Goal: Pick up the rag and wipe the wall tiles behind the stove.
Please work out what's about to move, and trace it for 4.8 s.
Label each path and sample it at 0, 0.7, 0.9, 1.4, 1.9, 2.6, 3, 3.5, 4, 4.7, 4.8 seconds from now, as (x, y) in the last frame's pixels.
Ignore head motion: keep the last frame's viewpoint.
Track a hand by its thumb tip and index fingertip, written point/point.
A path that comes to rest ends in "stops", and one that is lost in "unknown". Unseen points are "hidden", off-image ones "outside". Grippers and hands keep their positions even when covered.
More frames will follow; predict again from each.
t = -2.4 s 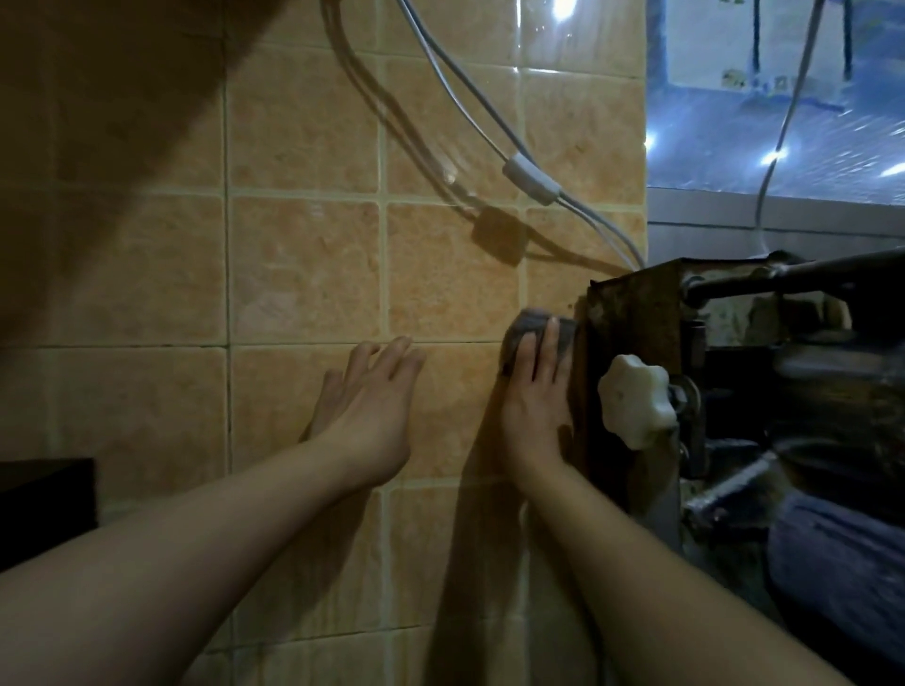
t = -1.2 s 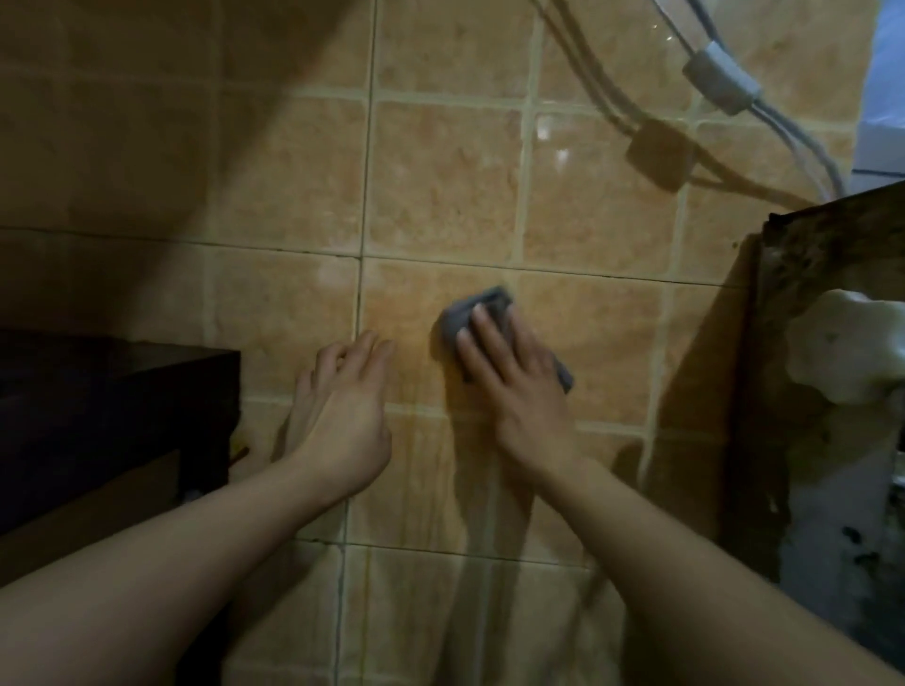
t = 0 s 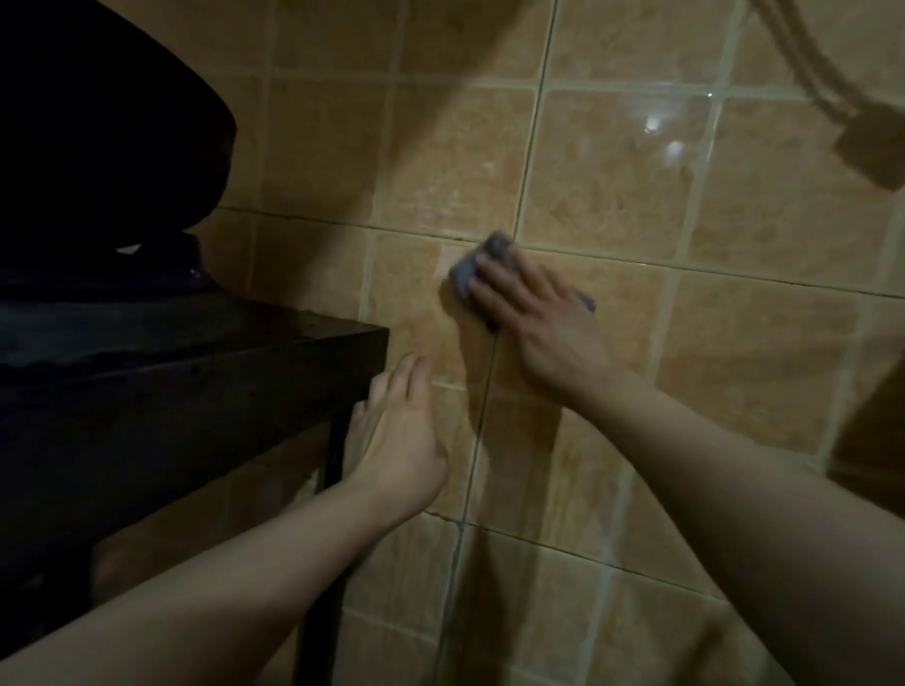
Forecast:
gray-blue rag: (495, 276) (427, 344) (417, 374) (419, 449) (447, 468) (587, 392) (620, 466) (709, 462) (833, 434) (813, 553) (752, 624)
left hand: (444, 430)/(430, 336) (408, 469)/(390, 378) (394, 492)/(386, 405) (394, 528)/(389, 438) (415, 550)/(412, 461) (489, 548)/(482, 457) (546, 563)/(542, 470) (609, 560)/(612, 468) (659, 570)/(672, 476) (652, 639)/(665, 545) (647, 665)/(658, 565)
right hand: (510, 323)/(474, 284) (437, 402)/(416, 362) (443, 427)/(417, 394) (433, 517)/(404, 479) (473, 525)/(441, 484) (607, 454)/(576, 400) (657, 519)/(624, 490) (700, 505)/(698, 467) (790, 485)/(838, 425) (784, 619)/(802, 549) outside/(743, 612)

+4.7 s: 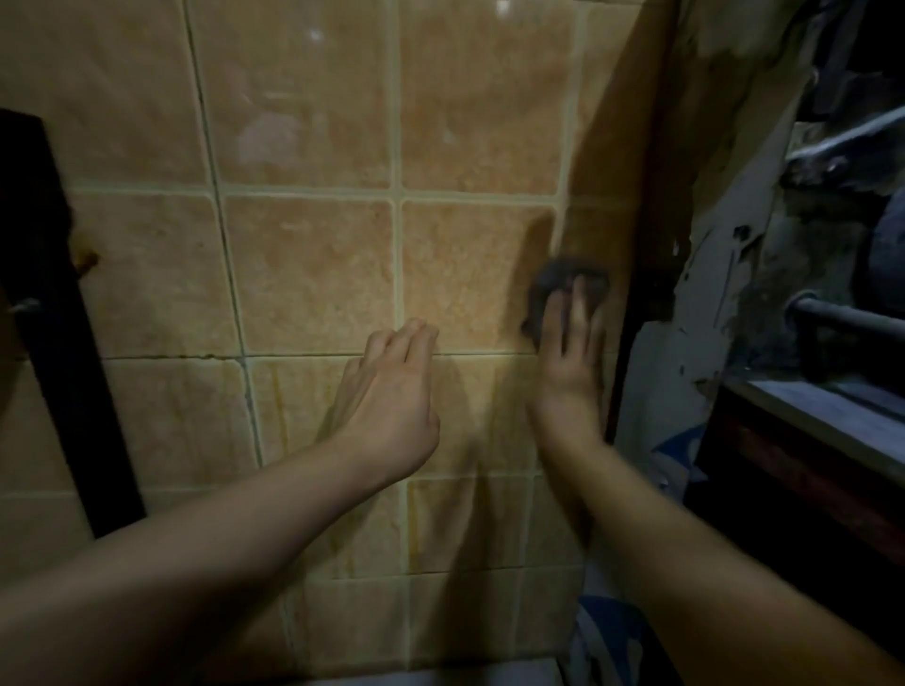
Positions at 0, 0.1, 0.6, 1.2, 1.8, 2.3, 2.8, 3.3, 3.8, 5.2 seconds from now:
gray-blue rag: (566, 293) (526, 367) (451, 390) (346, 403) (272, 320) (208, 334) (134, 331) (160, 368) (217, 414) (428, 453)
left hand: (430, 395)/(435, 311) (430, 419)/(433, 333) (378, 454)/(377, 370) (280, 484)/(262, 396) (209, 492)/(182, 404) (168, 489)/(131, 405) (126, 484)/(96, 404) (117, 539)/(87, 463) (156, 559)/(133, 487) (345, 557)/(339, 478)
right hand: (551, 357)/(556, 290) (529, 423)/(516, 358) (464, 437)/(436, 387) (372, 434)/(336, 398) (299, 362)/(263, 317) (235, 382)/(188, 339) (160, 373)/(100, 324) (183, 407)/(140, 363) (249, 459)/(227, 424) (452, 492)/(427, 455)

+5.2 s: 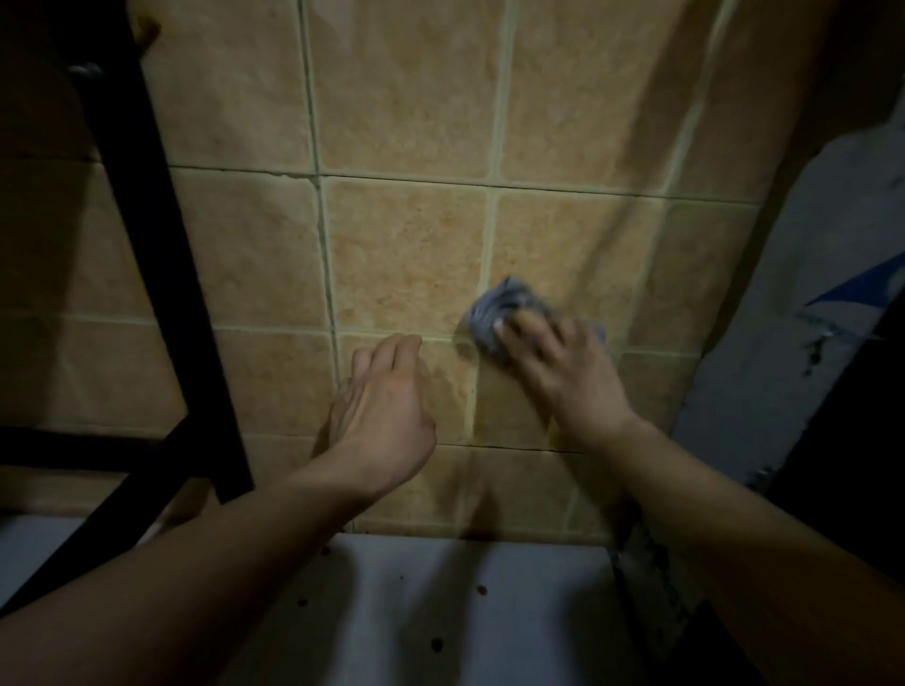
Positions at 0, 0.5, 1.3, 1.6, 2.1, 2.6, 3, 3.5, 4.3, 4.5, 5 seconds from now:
gray-blue rag: (509, 314) (588, 305) (607, 350) (536, 407) (480, 350) (401, 352) (355, 382) (302, 359) (261, 369) (272, 421) (326, 482)
left hand: (421, 401)/(417, 323) (490, 399)/(497, 321) (500, 437)/(508, 368) (477, 454)/(477, 386) (417, 453)/(413, 383) (348, 470)/(336, 401) (299, 474)/(275, 407) (271, 477)/(243, 413) (269, 498)/(242, 454) (275, 494)/(249, 460) (282, 525)/(257, 483)
right hand: (530, 361)/(511, 313) (593, 339)/(589, 302) (603, 372)/(612, 347) (537, 445)/(533, 405) (487, 393)/(477, 355) (417, 389)/(400, 357) (376, 417)/(354, 388) (325, 396)/(297, 363) (278, 410)/(256, 374) (282, 464)/(265, 433) (338, 531)/(322, 506)

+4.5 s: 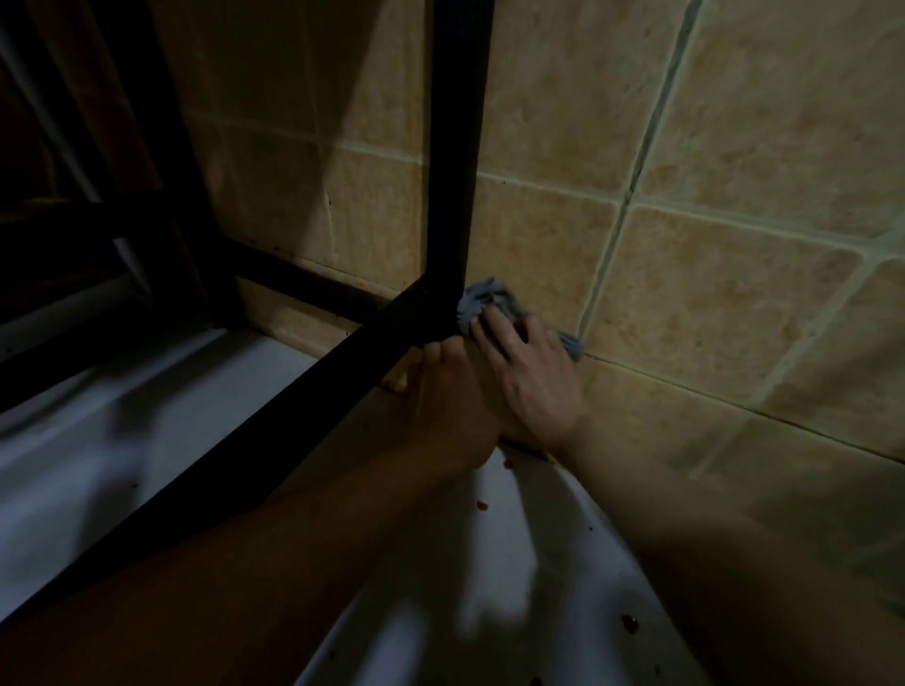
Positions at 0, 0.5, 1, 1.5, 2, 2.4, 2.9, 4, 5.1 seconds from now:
gray-blue rag: (495, 308) (525, 395) (576, 399) (660, 427) (763, 477) (842, 511) (887, 510) (810, 562) (654, 486)
left hand: (494, 386)/(470, 342) (493, 423)/(473, 369) (521, 452)/(508, 378) (572, 480)/(570, 407) (662, 507)/(649, 419) (723, 517)/(706, 431) (752, 541)/(741, 449) (650, 560)/(646, 487) (549, 526)/(537, 456)
right hand: (494, 359)/(484, 320) (526, 451)/(515, 419) (597, 441)/(574, 409) (698, 510)/(659, 428) (773, 550)/(747, 484) (823, 571)/(816, 501) (881, 556)/(901, 519) (814, 564)/(803, 560) (669, 545)/(639, 484)

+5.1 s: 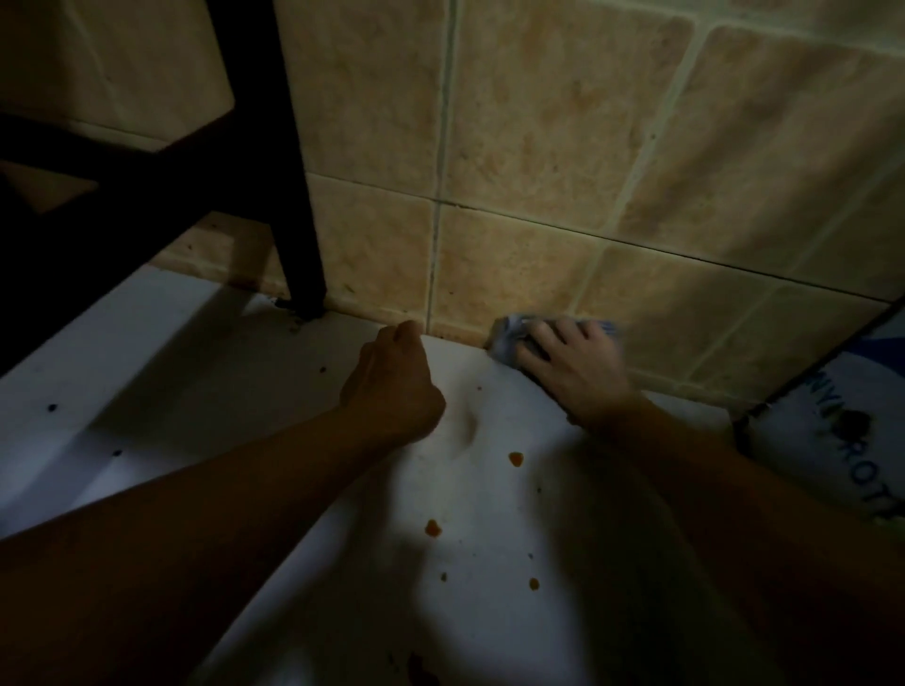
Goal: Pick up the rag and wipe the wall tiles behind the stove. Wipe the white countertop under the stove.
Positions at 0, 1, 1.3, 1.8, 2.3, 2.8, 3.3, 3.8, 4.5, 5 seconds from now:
gray-blue rag: (534, 338) (398, 313) (365, 277) (452, 310) (501, 324) (447, 220) (241, 31) outside outside outside
left hand: (431, 385)/(415, 323) (348, 358)/(310, 295) (330, 359)/(293, 300) (348, 370)/(312, 299) (359, 378)/(337, 298) (365, 275)/(335, 170) (212, 3)/outside outside outside outside
right hand: (551, 388)/(521, 338) (396, 337)/(394, 301) (335, 316)/(327, 281) (450, 320)/(447, 313) (520, 339)/(506, 318) (469, 241)/(468, 205) outside outside outside outside

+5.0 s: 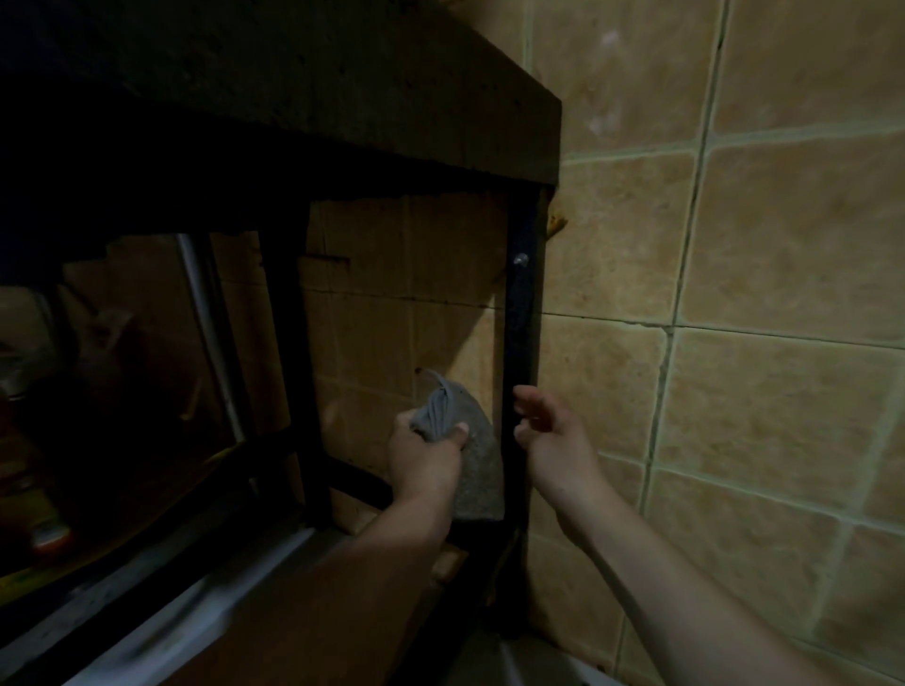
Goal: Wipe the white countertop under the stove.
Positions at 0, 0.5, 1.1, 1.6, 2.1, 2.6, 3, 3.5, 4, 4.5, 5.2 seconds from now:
gray-blue rag: (464, 443) (462, 363) (482, 288) (474, 290) (484, 341) (465, 362) (440, 386) (448, 384) (440, 409) (445, 423) (455, 482)
left hand: (465, 418)/(439, 408) (462, 341)/(453, 335) (475, 285)/(456, 256) (466, 272)/(437, 249) (474, 349)/(482, 315) (457, 361)/(458, 339) (431, 375)/(421, 356) (440, 388)/(439, 360) (437, 402)/(432, 383) (433, 433)/(444, 411) (441, 487)/(460, 475)
right hand: (515, 422)/(512, 383) (523, 368)/(512, 325) (538, 352)/(521, 310) (532, 345)/(516, 294) (522, 382)/(507, 341) (515, 406)/(501, 366) (511, 420)/(498, 380) (507, 428)/(492, 389) (499, 439)/(486, 400) (505, 459)/(492, 423) (529, 492)/(513, 452)

